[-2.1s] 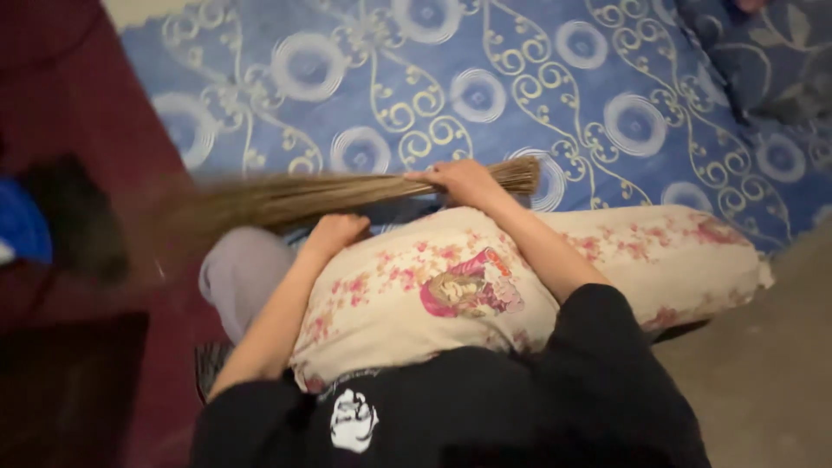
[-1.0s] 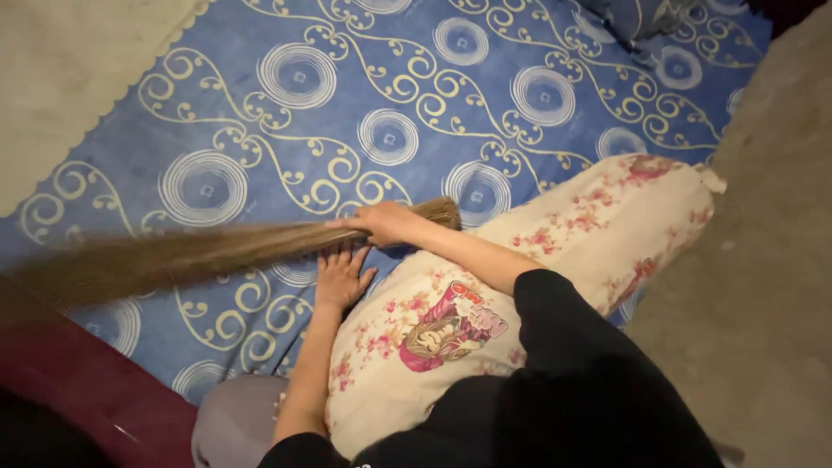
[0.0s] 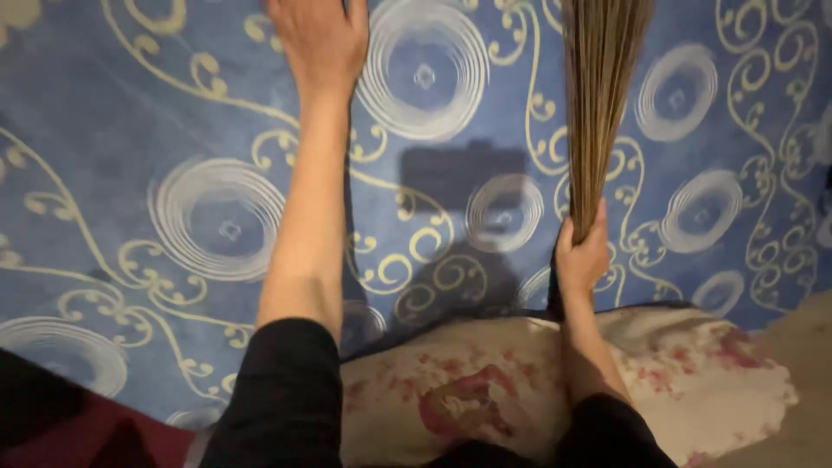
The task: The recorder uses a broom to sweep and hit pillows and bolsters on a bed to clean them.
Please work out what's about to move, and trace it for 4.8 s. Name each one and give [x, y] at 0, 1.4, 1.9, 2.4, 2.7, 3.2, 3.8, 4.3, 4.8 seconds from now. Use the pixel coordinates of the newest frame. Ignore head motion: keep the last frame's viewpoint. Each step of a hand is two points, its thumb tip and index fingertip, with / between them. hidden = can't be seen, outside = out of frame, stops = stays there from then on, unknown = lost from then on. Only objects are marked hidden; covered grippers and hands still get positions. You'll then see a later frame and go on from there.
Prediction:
brown stick broom: [595, 97] outside outside outside outside outside outside outside outside
left hand: outside [345, 20]/outside [343, 16]/outside [346, 23]/outside outside outside outside outside outside
right hand: [567, 217]/[604, 197] outside outside outside outside outside outside outside outside

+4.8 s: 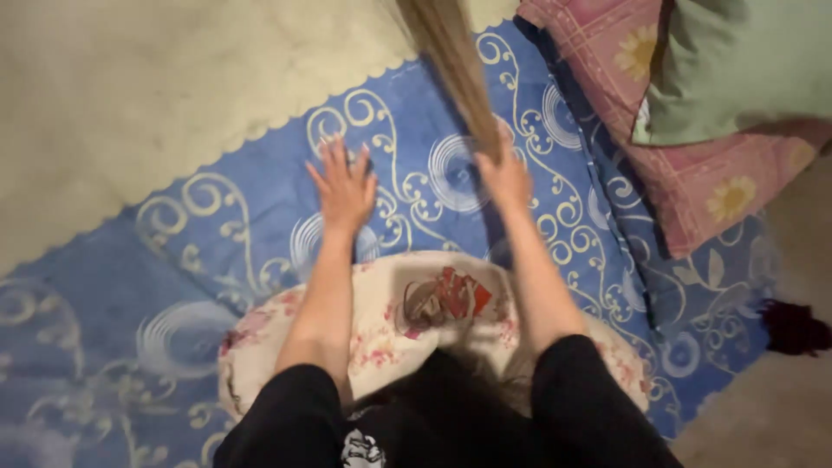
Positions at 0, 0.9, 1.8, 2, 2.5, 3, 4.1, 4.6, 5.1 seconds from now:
brown stick broom: [458, 72] [639, 433] outside [140, 378] [214, 435] stops
cream floral bolster: [435, 309] [449, 339] [435, 322] [446, 307] [444, 309] [439, 309] [622, 376] stops
light green pillow: [741, 65] [741, 65] [741, 65] [741, 65] [741, 65] [811, 68] [472, 265] [367, 259] [432, 341]
left hand: [374, 175]/[362, 143] [391, 280]/[377, 258] [387, 271]/[387, 264] [383, 246]/[384, 246] [378, 243]/[373, 248] [371, 236]/[377, 250] [304, 265]/[302, 270] [154, 330]/[155, 306] outside/[750, 414]
right hand: [475, 155]/[502, 123] [631, 301]/[641, 258] [381, 245]/[368, 195] [347, 234]/[320, 198] [468, 187]/[480, 154] [708, 106]/[702, 114] outside outside [506, 399]/[528, 362]

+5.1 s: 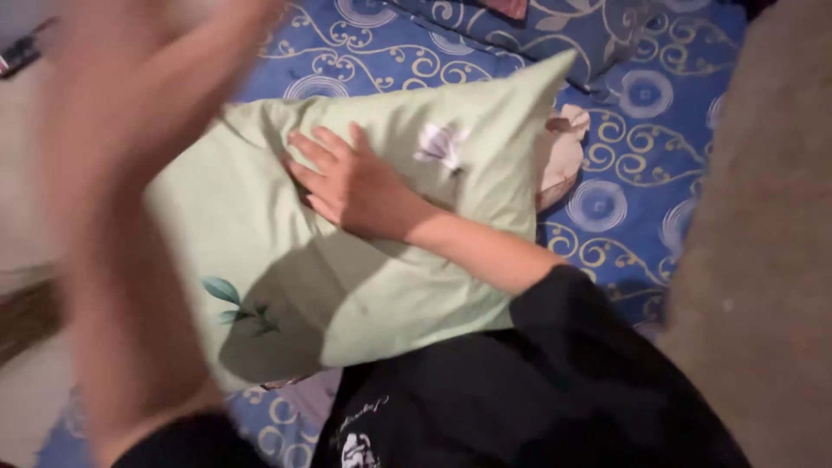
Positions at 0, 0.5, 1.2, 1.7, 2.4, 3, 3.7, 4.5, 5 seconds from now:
light green pillow: [345, 234] [337, 238] [349, 240] [349, 240] [349, 240] [349, 240] [358, 230] [352, 224] outside
pink pillow with yellow flowers: [501, 8] [501, 8] outside [332, 41] [375, 86] outside outside stops
left hand: [249, 32]/[220, 12] [363, 73]/[363, 67] [336, 77]/[339, 72] [321, 94]/[310, 93] [313, 98]/[283, 83] outside [312, 72]/[293, 42] [199, 304]/[190, 298] unknown
right hand: [316, 200]/[297, 159] [440, 84]/[435, 68] outside [521, 123]/[523, 112] [545, 63]/[523, 70] outside [540, 91]/[532, 84] [516, 196]/[524, 173] [563, 6]/outside

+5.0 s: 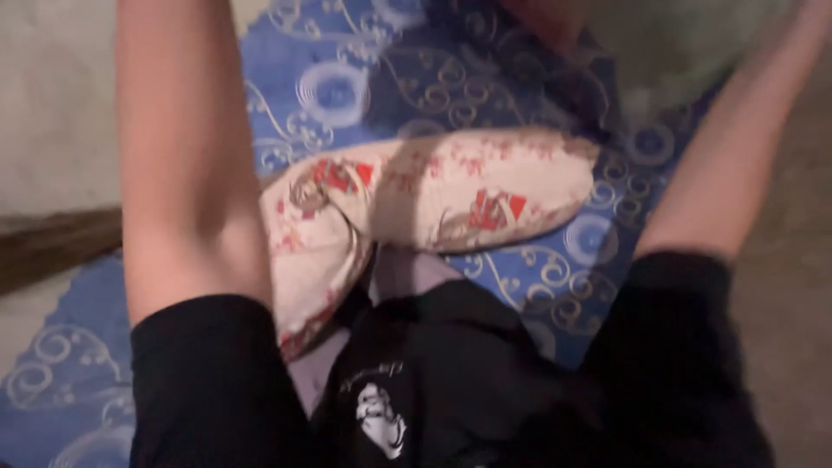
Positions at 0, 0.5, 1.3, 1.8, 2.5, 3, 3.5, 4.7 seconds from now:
brown stick broom: [65, 244] [65, 244] [65, 244] outside outside outside [124, 195] [175, 135]
cream floral bolster: [383, 202] [383, 202] [383, 293] [381, 266] [422, 260] stops
right hand: [663, 51]/[679, 23] [528, 61]/[539, 44] [491, 137]/[500, 124] [284, 209]/[255, 184] [262, 215]/[241, 190] [272, 204]/[263, 180] [306, 143]/[314, 116] [340, 152]/[337, 108]

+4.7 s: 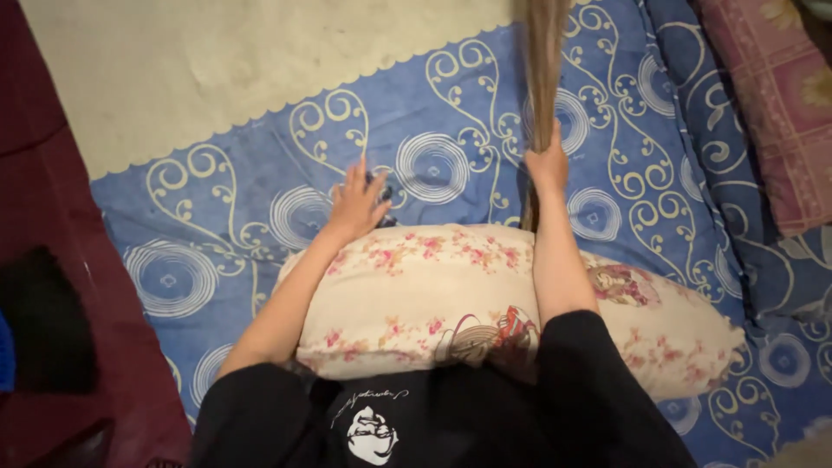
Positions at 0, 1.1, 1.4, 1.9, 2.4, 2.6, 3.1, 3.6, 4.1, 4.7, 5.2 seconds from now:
brown stick broom: [542, 72] [470, 3] outside outside outside outside outside outside outside outside [415, 183]
left hand: [386, 198]/[378, 165] [349, 55]/[321, 26] [369, 32]/[347, 9] [370, 71]/[354, 52] [371, 86]/[355, 69] [371, 85]/[356, 68] [375, 87]/[360, 68] [374, 83]/[358, 66] [370, 66]/[352, 43] [387, 77]/[372, 52] [338, 135]/[309, 142]
right hand: [525, 153]/[554, 117] [484, 144]/[499, 95] [468, 115]/[486, 76] [336, 7]/outside outside outside [432, 14]/outside [450, 35]/[455, 3] [446, 30]/outside [453, 35]/[461, 8] [500, 189]/[511, 154]

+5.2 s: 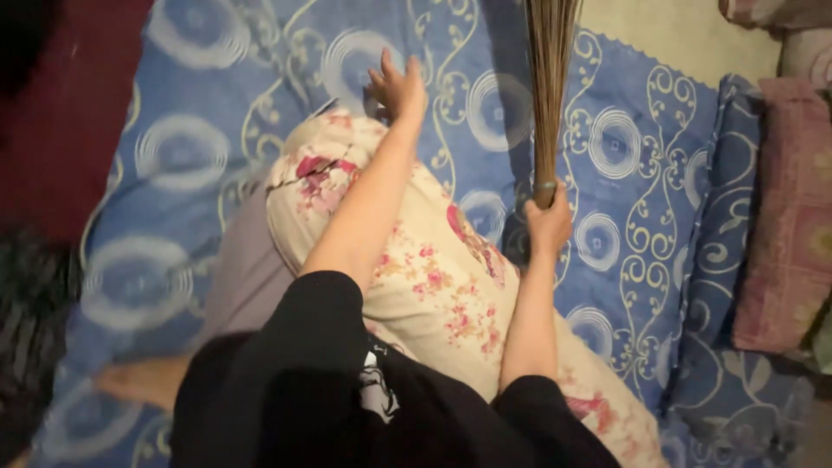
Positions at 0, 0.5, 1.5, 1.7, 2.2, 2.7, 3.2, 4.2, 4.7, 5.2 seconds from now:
brown stick broom: [550, 78] [534, 124] [515, 140] [475, 129] [458, 92] [460, 107] [237, 183] [283, 207] [599, 226] [396, 139]
left hand: [417, 62]/[384, 51] [398, 127]/[363, 116] [326, 147]/[315, 126] [189, 128]/[152, 103] [107, 145]/[95, 146] [52, 155]/[54, 154] [103, 198]/[83, 191] [258, 103]/[246, 77] [365, 212]/[368, 186] [366, 164]/[352, 124]
right hand: [529, 202]/[558, 176] [525, 252]/[544, 232] [522, 237]/[548, 214] [490, 237]/[521, 207] [462, 223]/[493, 199] [460, 220]/[491, 190] [399, 257]/[382, 222] [407, 265]/[393, 235] [562, 260]/[596, 243] [480, 265]/[486, 235]

